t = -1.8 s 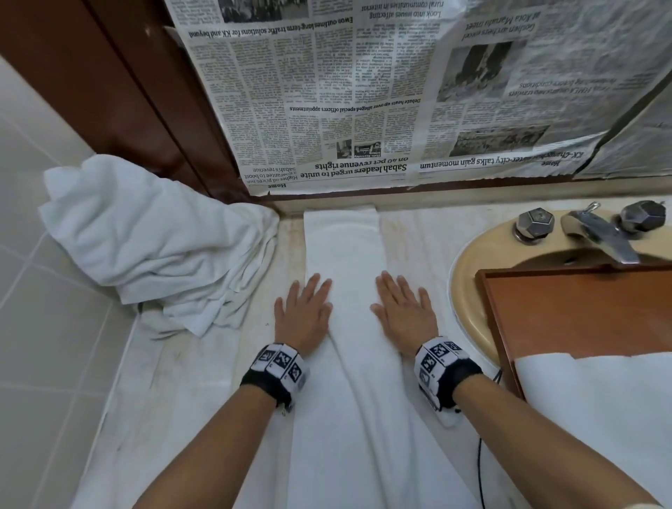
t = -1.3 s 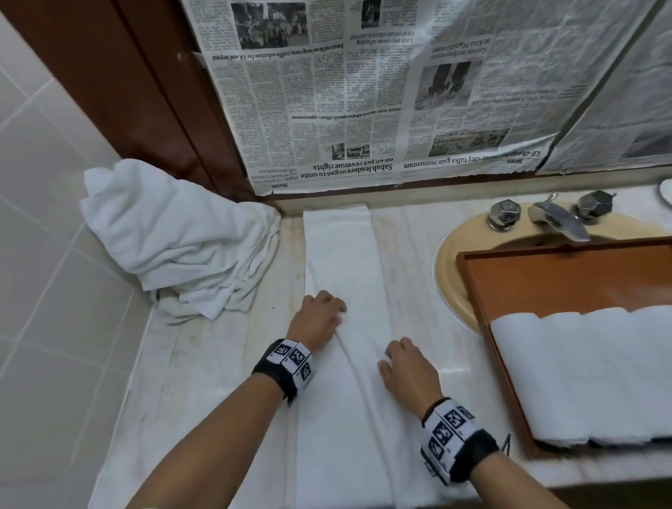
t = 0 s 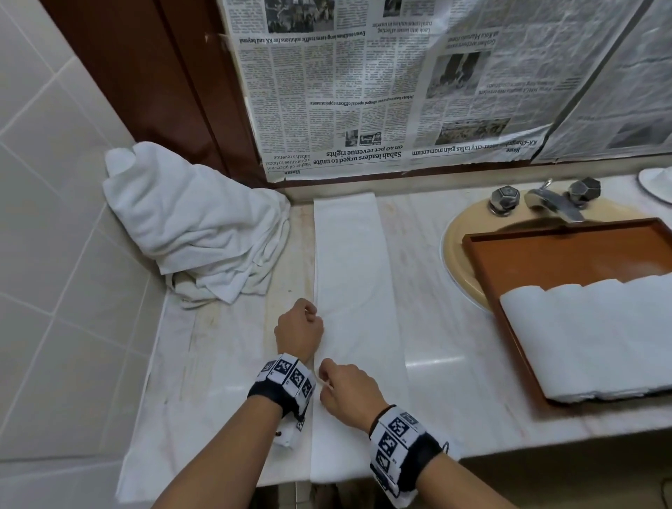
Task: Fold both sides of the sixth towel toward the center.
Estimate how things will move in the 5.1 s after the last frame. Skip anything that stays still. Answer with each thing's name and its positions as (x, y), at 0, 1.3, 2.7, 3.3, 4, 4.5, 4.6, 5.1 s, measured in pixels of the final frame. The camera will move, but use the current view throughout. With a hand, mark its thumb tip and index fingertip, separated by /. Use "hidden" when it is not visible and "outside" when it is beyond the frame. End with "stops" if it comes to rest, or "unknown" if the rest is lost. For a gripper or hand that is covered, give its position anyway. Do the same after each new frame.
white towel: (357, 331) (354, 324) (372, 325) (368, 331) (370, 329) (374, 330) (374, 331) (374, 325)
left hand: (312, 318)/(314, 313) (317, 289)/(312, 269) (350, 339)/(354, 337) (326, 367)/(333, 354) (348, 391)/(336, 359) (339, 402)/(326, 363) (349, 397)/(336, 360) (362, 382)/(346, 347)
right hand: (326, 386)/(325, 376) (381, 292)/(382, 269) (402, 359)/(405, 358) (340, 439)/(346, 431) (402, 376)/(402, 345) (405, 382)/(401, 349) (398, 386)/(392, 354) (390, 372)/(389, 347)

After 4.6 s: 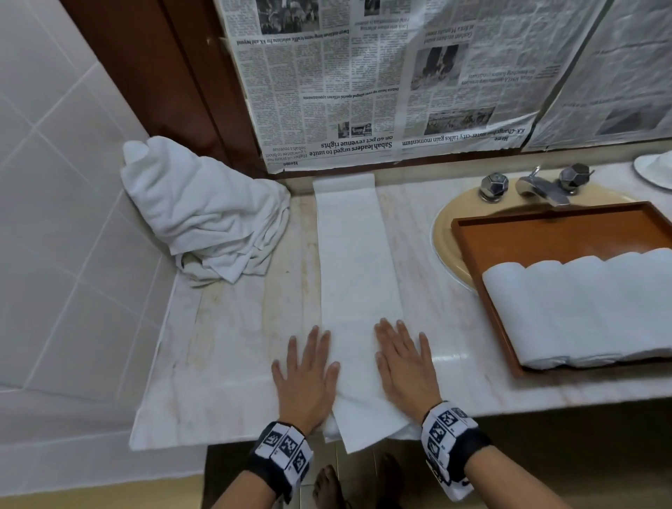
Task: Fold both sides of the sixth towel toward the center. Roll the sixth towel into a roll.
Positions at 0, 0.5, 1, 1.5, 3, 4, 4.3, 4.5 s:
white towel: (360, 304) (362, 300) (362, 279) (365, 282) (368, 299) (364, 283) stops
left hand: (335, 361)/(325, 330) (349, 350)/(336, 319) (355, 308)/(343, 285) (363, 346)/(353, 319) (326, 411)/(332, 404) (352, 359)/(339, 330) (359, 404)/(360, 381) (366, 394)/(359, 378)
right hand: (382, 354)/(379, 327) (376, 342)/(377, 322) (377, 319)/(373, 296) (394, 362)/(396, 335) (407, 416)/(407, 405) (392, 345)/(391, 321) (407, 392)/(399, 381) (403, 380)/(400, 378)

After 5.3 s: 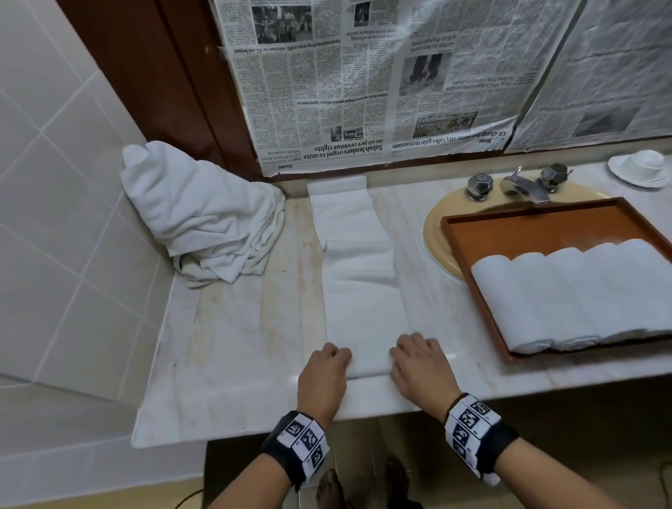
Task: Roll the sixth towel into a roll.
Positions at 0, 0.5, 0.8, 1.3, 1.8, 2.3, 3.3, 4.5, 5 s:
white towel: (359, 278) (364, 279) (366, 283) (367, 285) (367, 283) (367, 285) (364, 283) (366, 290) (367, 293)
left hand: (342, 360)/(347, 358) (356, 388)/(359, 373) (358, 371)/(358, 365) (378, 391)/(367, 370) (356, 358)/(353, 356) (373, 380)/(365, 364) (357, 348)/(344, 349) (373, 375)/(360, 351) (363, 348)/(356, 347)
right hand: (401, 371)/(402, 370) (398, 361)/(391, 357) (408, 368)/(401, 362) (401, 364)/(400, 357) (402, 370)/(397, 362) (403, 355)/(392, 347) (396, 355)/(392, 344) (396, 356)/(397, 354) (390, 369)/(388, 351)

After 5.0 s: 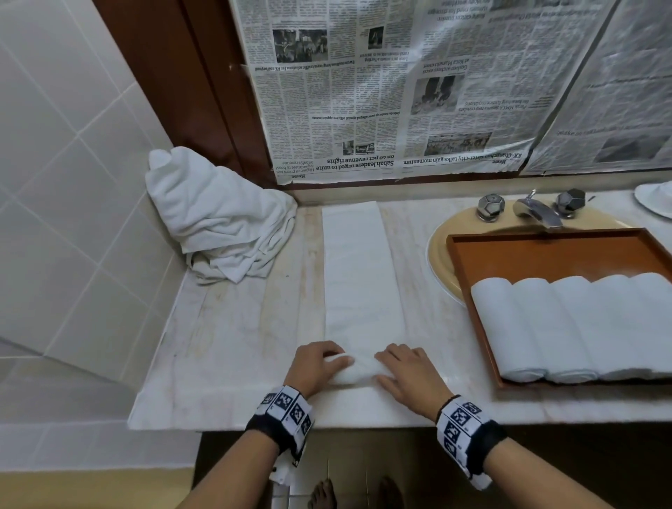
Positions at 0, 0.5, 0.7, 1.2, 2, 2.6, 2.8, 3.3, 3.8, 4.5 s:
white towel: (361, 304) (363, 307) (363, 312) (363, 317) (365, 324) (366, 324) (368, 333) (364, 331) (365, 328) (363, 334)
left hand: (352, 357)/(346, 356) (359, 359)/(351, 356) (361, 368)/(352, 347) (366, 382)/(357, 368) (365, 380)/(350, 352) (368, 384)/(351, 349) (366, 390)/(351, 368) (370, 390)/(358, 362) (370, 372)/(357, 347) (363, 389)/(354, 350)
right hand: (376, 381)/(378, 364) (379, 381)/(381, 357) (378, 371)/(379, 349) (380, 390)/(377, 367) (373, 365)/(378, 365) (370, 374)/(374, 363) (375, 371)/(379, 366) (370, 381)/(388, 380) (370, 374)/(375, 350) (374, 377)/(378, 356)

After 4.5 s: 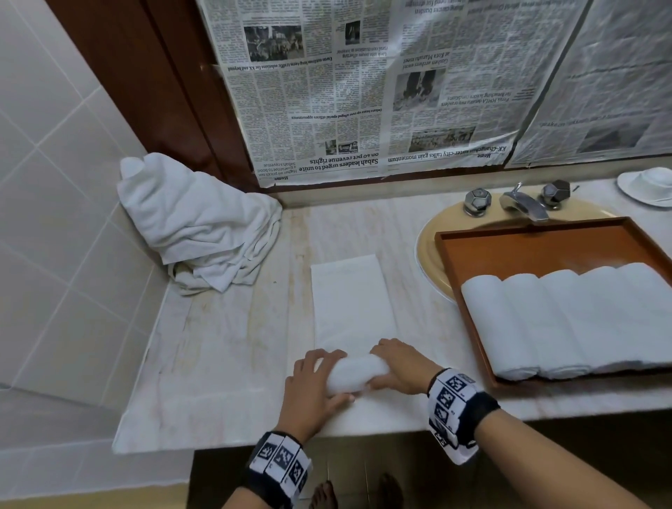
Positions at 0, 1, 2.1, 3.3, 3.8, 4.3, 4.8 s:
white towel: (354, 340) (355, 345) (359, 353) (357, 360) (357, 355) (359, 372) (368, 370)
left hand: (356, 397)/(346, 357) (360, 378)/(341, 354) (355, 392)/(341, 352) (362, 386)/(349, 352) (366, 389)/(346, 340) (360, 399)/(343, 352) (348, 396)/(348, 347)
right hand: (367, 384)/(371, 361) (369, 390)/(374, 353) (365, 377)/(375, 363) (366, 387)/(375, 365) (369, 377)/(374, 352) (375, 393)/(374, 356) (373, 380)/(383, 344)

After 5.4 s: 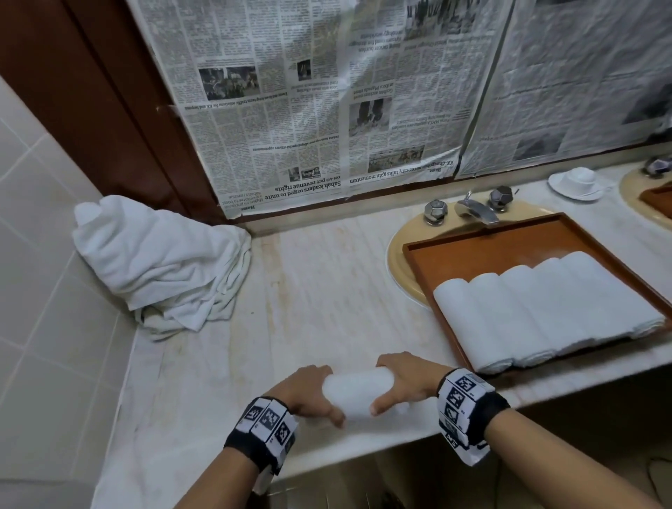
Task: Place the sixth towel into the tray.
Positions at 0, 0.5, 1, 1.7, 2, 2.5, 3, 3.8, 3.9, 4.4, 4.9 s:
white towel: (358, 391) (427, 354) (598, 338) outside (650, 274) (643, 285) (649, 286) (645, 281) (645, 281) (645, 281) hidden
left hand: (344, 425)/(335, 388) (416, 371)/(414, 331) (591, 345)/(581, 310) (663, 268)/(663, 249) (632, 266)/(641, 255) (623, 276)/(633, 269) (629, 271)/(635, 252) (582, 281)/(565, 254) (554, 287)/(535, 258) (407, 325)/(383, 294) (270, 344)/(248, 316)
right hand: (370, 410)/(375, 376) (443, 377)/(445, 332) (618, 365)/(620, 323) outside (657, 285)/outside (657, 299)/(671, 289) (668, 301)/outside (643, 301)/(661, 276) (619, 299)/(631, 272) (464, 312)/(461, 272) (316, 329)/(314, 290)

